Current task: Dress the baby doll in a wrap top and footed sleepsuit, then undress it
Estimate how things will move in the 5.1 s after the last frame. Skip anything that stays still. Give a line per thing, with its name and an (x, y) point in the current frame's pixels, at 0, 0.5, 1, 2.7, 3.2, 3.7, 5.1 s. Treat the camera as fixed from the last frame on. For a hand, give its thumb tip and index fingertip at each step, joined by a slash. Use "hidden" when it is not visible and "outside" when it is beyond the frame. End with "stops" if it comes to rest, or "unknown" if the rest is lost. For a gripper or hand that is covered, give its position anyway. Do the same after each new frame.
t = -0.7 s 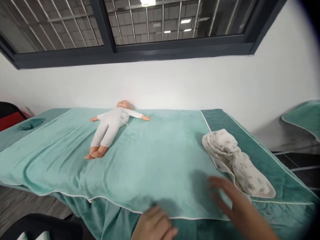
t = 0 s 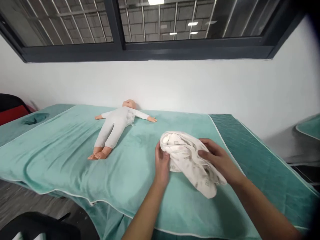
cream patterned wrap top: (190, 160) (181, 153) (194, 153) hidden hidden (189, 155) (178, 161)
crumpled patterned baby garment: hidden hidden (170, 147) (186, 164) (158, 189) (166, 188) (243, 157)
left hand: (168, 150)/(163, 141) (166, 148)/(157, 140) (160, 149)/(167, 143) unknown
right hand: (198, 149)/(195, 143) (177, 156)/(169, 152) (173, 154)/(177, 145) (205, 135)/(204, 135) (155, 212)/(156, 163) (171, 192)/(158, 188) (192, 143)/(191, 122)

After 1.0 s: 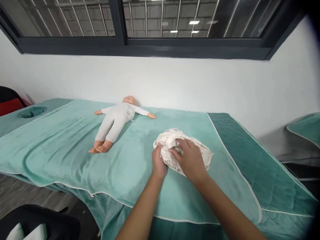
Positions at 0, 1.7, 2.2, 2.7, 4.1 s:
cream patterned wrap top: (193, 148) hidden hidden (188, 150) (178, 154)
crumpled patterned baby garment: (170, 141) (185, 156) (158, 179) (166, 178) (238, 153)
right hand: (173, 148)/(176, 139) (204, 129)/(203, 130) (155, 201)/(156, 155) (171, 182)/(158, 179) (192, 137)/(192, 117)

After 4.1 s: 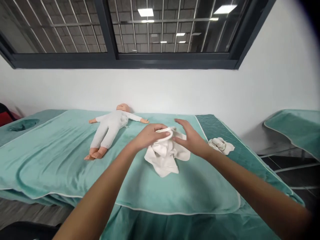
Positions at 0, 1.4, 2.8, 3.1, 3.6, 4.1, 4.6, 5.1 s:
cream patterned wrap top: (166, 153) (164, 161) (164, 150) (164, 149) (163, 146) (161, 145) (166, 144) (167, 144)
left hand: (171, 133)/(170, 135) (152, 143)/(155, 138) (156, 132)/(152, 128) (156, 136)/(151, 131) (157, 144)/(153, 138) (133, 148)/(131, 142) (128, 143)/(129, 135) (129, 138)/(131, 133)
right hand: (176, 137)/(175, 120) (169, 145)/(164, 139) (165, 134)/(169, 129) (165, 137)/(169, 131) (163, 146)/(168, 139) (161, 166)/(163, 153) (151, 148)/(153, 142) (144, 133)/(146, 130)

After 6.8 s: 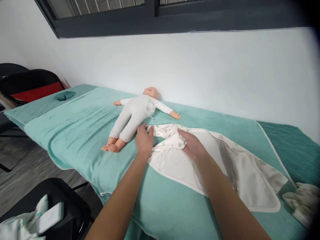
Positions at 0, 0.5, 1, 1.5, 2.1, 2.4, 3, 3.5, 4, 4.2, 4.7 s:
cream patterned wrap top: (212, 159) (211, 158) (212, 159) (213, 162) (216, 163) (220, 163) (221, 162) (218, 162) (215, 161) (211, 162) (203, 158)
left hand: (151, 126)/(146, 124) (146, 132)/(150, 125) (156, 132)/(160, 128) (167, 150)/(164, 142) (150, 163)/(158, 150) (154, 160)/(159, 155) (173, 175)/(182, 166) (156, 163)/(155, 156) (166, 170)/(174, 167) (165, 175)/(171, 169) (180, 186)/(185, 180)
right hand: (178, 130)/(176, 129) (182, 127)/(175, 125) (178, 123)/(171, 125) (179, 130)/(182, 129) (187, 131)/(188, 126) (182, 133)/(184, 124) (190, 136)/(192, 128) (182, 129)/(181, 120) (171, 158)/(172, 145) (180, 197)/(178, 172) (248, 165)/(243, 151)

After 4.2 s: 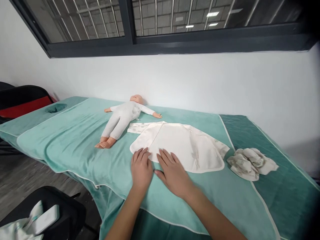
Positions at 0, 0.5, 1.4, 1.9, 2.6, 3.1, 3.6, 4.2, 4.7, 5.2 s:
baby doll: (126, 113) (126, 113) (126, 113) (126, 113) (126, 113) (126, 113) (126, 113) (125, 114) (140, 117) (177, 138)
cream patterned wrap top: (178, 143) (176, 144) (174, 145) (173, 145) (174, 151) (175, 149) (169, 145) stops
left hand: (147, 158)/(152, 154) (157, 163)/(161, 159) (165, 167)/(170, 163) (165, 168)/(171, 163) (166, 129)/(168, 127) (169, 136)/(169, 131) (158, 172)/(162, 163) (116, 115)/(118, 118) (130, 111)/(136, 120) (169, 134)/(171, 134)
right hand: (157, 170)/(156, 154) (202, 142)/(200, 134) (187, 136)/(189, 129) (187, 134)/(187, 128) (175, 135)/(173, 129) (172, 138)/(174, 131) (173, 175)/(174, 160) (137, 103)/(144, 101) (145, 99)/(155, 99) unknown

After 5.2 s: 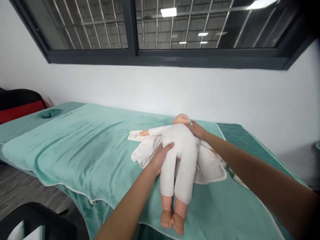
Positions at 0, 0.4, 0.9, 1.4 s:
baby doll: (180, 145) (182, 148) (183, 150) (185, 150)
cream patterned wrap top: (206, 163) (206, 163) (158, 155) (158, 153)
left hand: (173, 142)/(174, 142) (160, 143)/(163, 146) (153, 137)/(152, 138) (144, 135)/(145, 135)

